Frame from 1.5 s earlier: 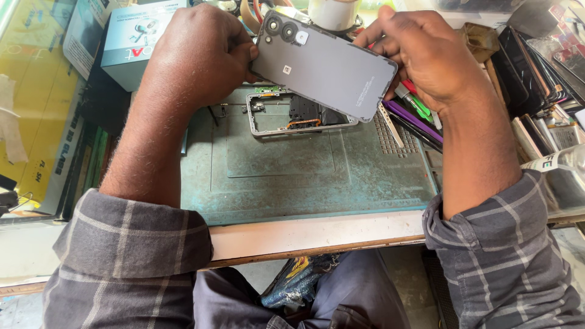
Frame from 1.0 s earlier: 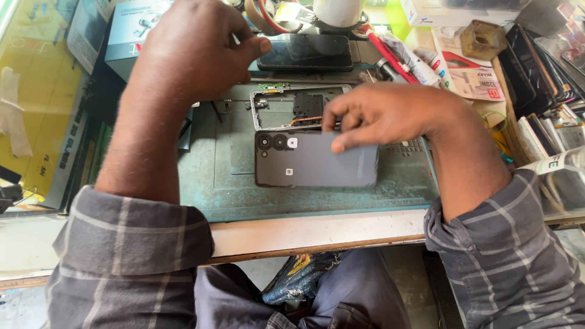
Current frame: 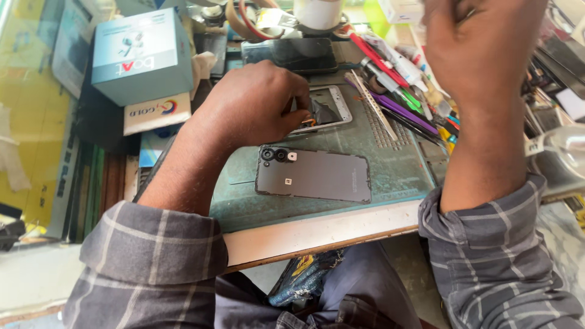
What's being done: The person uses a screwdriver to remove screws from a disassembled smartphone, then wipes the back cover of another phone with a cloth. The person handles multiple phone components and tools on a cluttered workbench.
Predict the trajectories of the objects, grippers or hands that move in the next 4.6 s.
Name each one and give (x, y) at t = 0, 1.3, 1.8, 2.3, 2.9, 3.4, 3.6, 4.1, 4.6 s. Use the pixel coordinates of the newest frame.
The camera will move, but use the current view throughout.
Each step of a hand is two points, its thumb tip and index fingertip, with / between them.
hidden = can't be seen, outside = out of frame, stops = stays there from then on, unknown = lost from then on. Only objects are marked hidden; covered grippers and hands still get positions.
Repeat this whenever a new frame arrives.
scraper blade with taped handle: hidden hidden (402, 85) (350, 160) (340, 150) (340, 149) (340, 150) (339, 150) (330, 155)
left hand: (300, 115)/(297, 110) (291, 109)/(290, 101) (264, 147)/(245, 128) (247, 142)/(221, 123) (275, 149)/(254, 136) (271, 167)/(259, 143) (275, 171)/(258, 135) (293, 183)/(276, 156) (332, 252)/(276, 178)
right hand: (442, 4)/(439, 24) (452, 78)/(452, 64) (399, 96)/(400, 73) (336, 187)/(327, 145) (340, 169)/(316, 145) (340, 163)/(320, 155) (340, 163)/(321, 154) (341, 161)/(324, 150) (336, 163)/(320, 155)

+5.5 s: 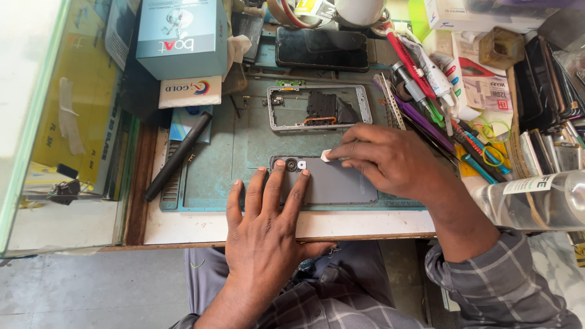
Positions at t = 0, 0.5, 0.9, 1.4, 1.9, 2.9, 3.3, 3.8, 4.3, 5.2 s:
scraper blade with taped handle: (338, 156) (333, 158) (338, 154) (321, 157) (345, 146) (347, 140) (347, 159) (344, 159) (347, 151) (349, 158)
right hand: (345, 166)/(329, 155) (342, 167)/(326, 157) (332, 169)/(324, 148) (329, 158)/(323, 144) (329, 150)/(337, 145) (342, 157)/(327, 136) (337, 172)/(330, 155) (338, 169)/(330, 159) (334, 164)/(324, 147) (342, 172)/(331, 157)

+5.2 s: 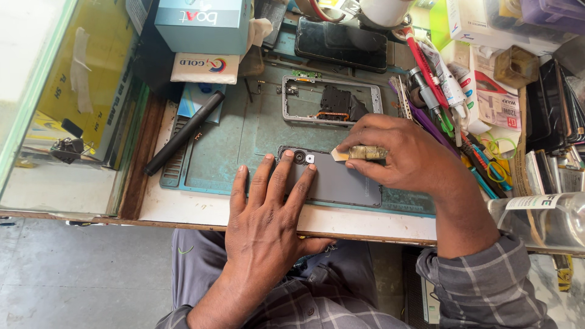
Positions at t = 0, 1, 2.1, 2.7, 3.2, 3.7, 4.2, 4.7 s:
scraper blade with taped handle: (359, 154) (357, 156) (355, 154) (354, 155) (357, 154) (355, 155) (343, 146) (327, 144)
right hand: (351, 166)/(341, 149) (344, 164)/(340, 154) (342, 161)/(341, 152) (342, 161)/(343, 154) (343, 162)/(342, 152) (341, 162)/(341, 153) (332, 156)/(336, 139) (333, 151)/(333, 135)

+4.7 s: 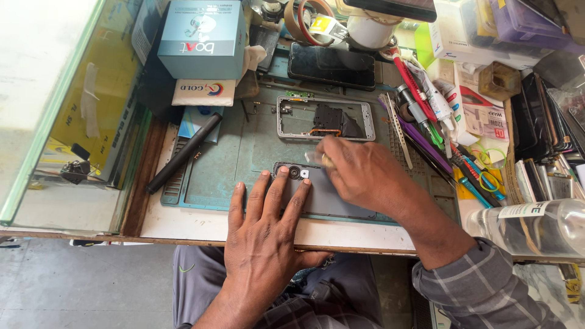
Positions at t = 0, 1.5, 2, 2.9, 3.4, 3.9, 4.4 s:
scraper blade with taped handle: (321, 160) (345, 170) (344, 170) (345, 170) (353, 162) (351, 150) (351, 164)
right hand: (327, 166)/(326, 151) (332, 178)/(329, 166) (333, 178)/(329, 169) (334, 179)/(331, 168) (338, 178)/(335, 157) (344, 158)/(340, 142) (340, 176)/(335, 162)

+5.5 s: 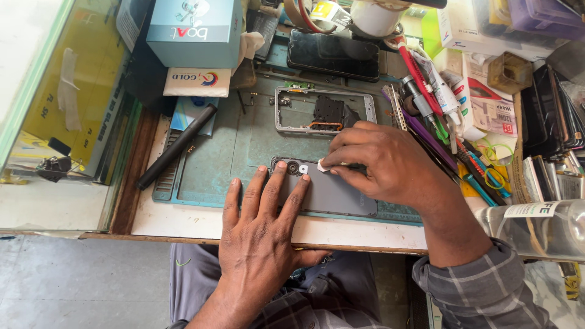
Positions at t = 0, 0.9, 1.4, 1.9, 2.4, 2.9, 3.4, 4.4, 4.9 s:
gray phone back cover: (324, 186) (322, 187) (322, 187) (324, 187) (323, 187) (319, 187) (371, 118) (414, 128) (393, 145)
scraper blade with taped handle: (342, 165) (341, 162) (343, 163) (343, 163) (340, 176) (331, 168) (422, 96) (414, 105) (410, 110)
left hand: (330, 256)/(303, 178) (332, 257)/(304, 178) (331, 257)/(304, 178) (330, 256)/(304, 177) (326, 256)/(300, 175) (324, 249)/(248, 171) (347, 285)/(325, 172) (320, 326)/(295, 249) (315, 321)/(287, 265)
right hand: (336, 173)/(328, 165) (336, 171)/(328, 163) (336, 173)/(330, 162) (333, 171)/(330, 161) (321, 201)/(324, 165) (320, 186)/(321, 158) (390, 105)/(397, 93) (416, 108)/(375, 103) (387, 121)/(360, 113)

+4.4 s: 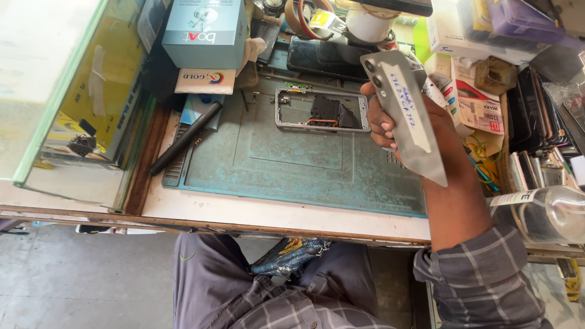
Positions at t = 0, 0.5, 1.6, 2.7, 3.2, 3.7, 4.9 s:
gray phone back cover: (404, 115) (386, 133) (334, 176) (324, 175) stops
scraper blade with taped handle: (404, 96) (400, 100) (344, 147) stops
left hand: (320, 297)/(296, 229) (315, 294)/(289, 243) (305, 246)/(280, 231) (320, 245)/(309, 175) (318, 249)/(315, 176) stops
right hand: (404, 96)/(369, 94) (380, 109)/(356, 105) (328, 155)/(318, 142) (340, 162)/(333, 150) stops

